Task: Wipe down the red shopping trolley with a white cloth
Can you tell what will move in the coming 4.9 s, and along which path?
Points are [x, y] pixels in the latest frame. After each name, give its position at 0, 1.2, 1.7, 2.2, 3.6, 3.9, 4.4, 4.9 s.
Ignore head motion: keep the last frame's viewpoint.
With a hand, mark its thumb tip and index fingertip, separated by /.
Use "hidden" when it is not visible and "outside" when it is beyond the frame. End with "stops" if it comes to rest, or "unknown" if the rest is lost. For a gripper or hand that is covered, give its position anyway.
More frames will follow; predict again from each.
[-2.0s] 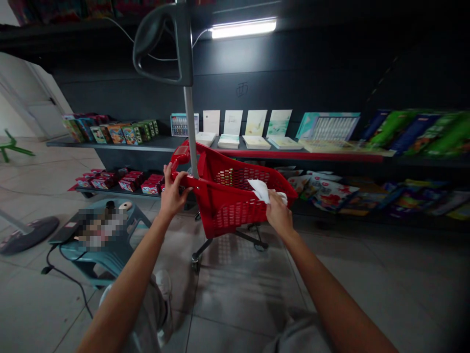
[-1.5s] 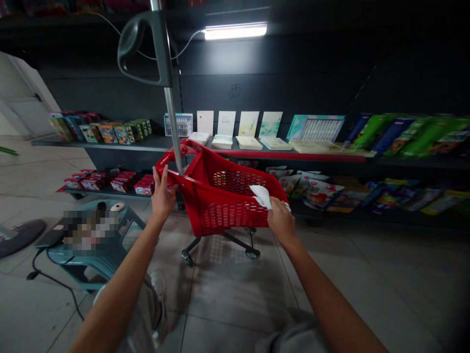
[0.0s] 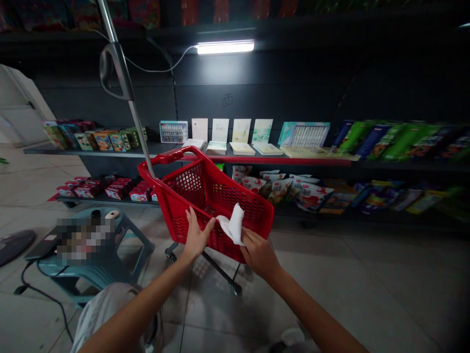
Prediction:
red shopping trolley: [209, 204] [212, 211] [217, 211] [219, 212] [217, 207] stops
white cloth: [234, 225] [260, 233] [258, 235] [279, 219] [226, 232] [228, 232] [220, 236] [215, 240]
left hand: [212, 218]/[190, 206] [200, 218]/[183, 199] unknown
right hand: [243, 242]/[233, 231] [285, 241]/[263, 224] [284, 237]/[262, 225] [295, 215]/[287, 216] [225, 227]/[227, 229] [228, 214]/[227, 226] [220, 228]/[221, 222] [220, 245]/[219, 251]

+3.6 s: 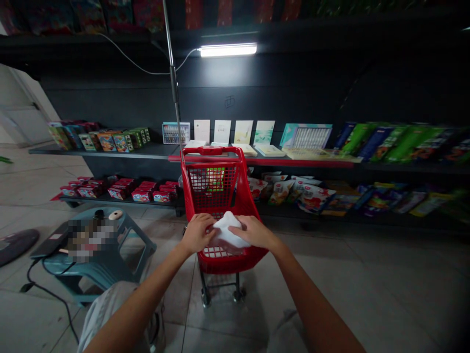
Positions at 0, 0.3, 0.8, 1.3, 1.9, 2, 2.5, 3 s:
white cloth: [229, 232] [231, 233] [223, 236] [217, 240] [234, 244] [231, 235] [215, 240] [222, 201]
left hand: [219, 230]/[219, 225] [221, 236]/[218, 232] [218, 230]/[212, 235] [215, 224]/[213, 233] [212, 225]/[207, 235] [212, 225]/[207, 234] [206, 222]/[208, 225] [204, 222]/[204, 220]
right hand: [228, 228]/[230, 229] [231, 215]/[229, 226] [223, 228]/[224, 222] [222, 245]/[222, 251] [244, 243]/[248, 250] [242, 233]/[244, 240] [224, 246]/[226, 254] [228, 198]/[228, 191]

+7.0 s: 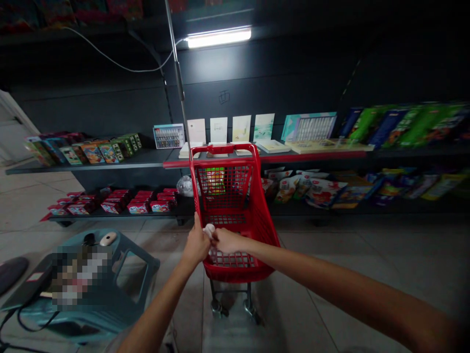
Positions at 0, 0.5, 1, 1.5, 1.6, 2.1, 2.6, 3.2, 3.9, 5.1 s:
red shopping trolley: [229, 214] [228, 214] [225, 216] [217, 218] [215, 219] [212, 221] [221, 220] [242, 215] [256, 216] [260, 217]
white cloth: [211, 236] [245, 260] [233, 251] [222, 243] [212, 252] [231, 220] [252, 208] [263, 206] [208, 230] [218, 229]
left hand: [204, 234]/[195, 213] [200, 230]/[195, 207] [191, 228]/[190, 207] [232, 262]/[226, 253] [237, 274]/[227, 260] [217, 266]/[217, 265] [215, 267]/[212, 268] [217, 252]/[211, 251] [206, 243]/[201, 239] [199, 239]/[201, 226]
right hand: [212, 245]/[211, 246] [255, 262]/[254, 263] unknown

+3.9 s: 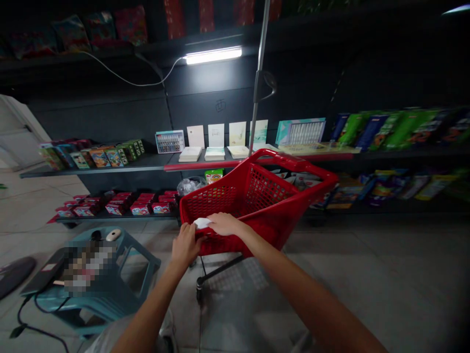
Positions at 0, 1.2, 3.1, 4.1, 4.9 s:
white cloth: [203, 224] [212, 222] [219, 232] hidden [204, 243]
left hand: [201, 236]/[197, 233] [196, 233]/[197, 221] [192, 222]/[197, 218] [193, 230]/[193, 213] [197, 236]/[195, 217]
right hand: [209, 225]/[208, 225] [203, 232]/[195, 223] [208, 228]/[206, 227] unknown

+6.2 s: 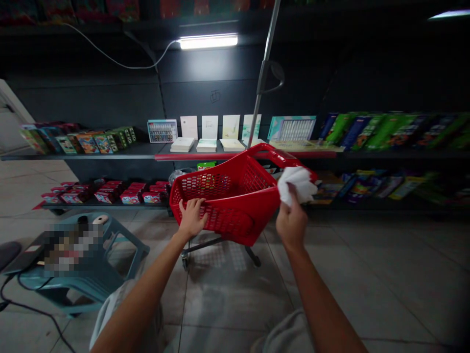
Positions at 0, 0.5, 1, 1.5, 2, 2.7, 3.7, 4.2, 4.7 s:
red shopping trolley: [231, 198] [227, 203] [221, 205] [220, 204] [212, 207] [206, 202] [215, 207] stops
white cloth: [296, 185] [263, 196] [346, 200] [275, 203] [259, 200] [259, 178] [301, 175] [283, 157] [276, 170]
left hand: [205, 213]/[206, 201] [197, 204]/[198, 206] [205, 213]/[210, 202] [237, 229]/[237, 202] [232, 225]/[217, 203] [186, 216]/[191, 209] [159, 207]/[171, 210] [163, 198]/[169, 202] [177, 201]/[185, 192]
right hand: [282, 203]/[281, 190] [265, 216]/[252, 199] [368, 216]/[361, 204] [274, 222]/[258, 205] [271, 221]/[256, 202] [268, 186]/[264, 177] [310, 170]/[307, 173] [307, 148]/[287, 148] unknown

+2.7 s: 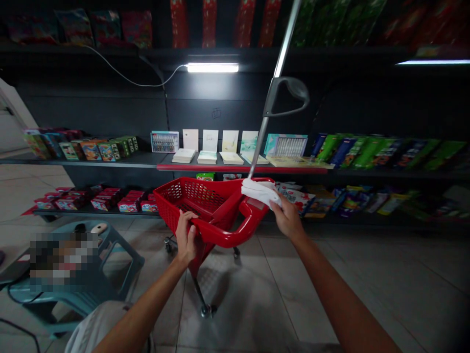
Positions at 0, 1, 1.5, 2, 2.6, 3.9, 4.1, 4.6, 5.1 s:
red shopping trolley: [211, 213] [219, 218] [217, 223] [222, 222] [215, 223] [209, 212] stops
white cloth: [261, 192] [298, 191] [283, 174] [277, 186] [268, 202] [215, 213] [227, 212] [248, 208] [258, 211]
left hand: [192, 226]/[196, 220] [166, 217]/[177, 220] [170, 208]/[174, 212] [190, 212]/[196, 204] [192, 224]/[200, 216] [218, 239]/[219, 219] [209, 233]/[212, 210] [191, 222]/[190, 211] [180, 215]/[181, 201]
right hand: [269, 200]/[265, 191] [306, 187]/[303, 189] [304, 168]/[286, 167] unknown

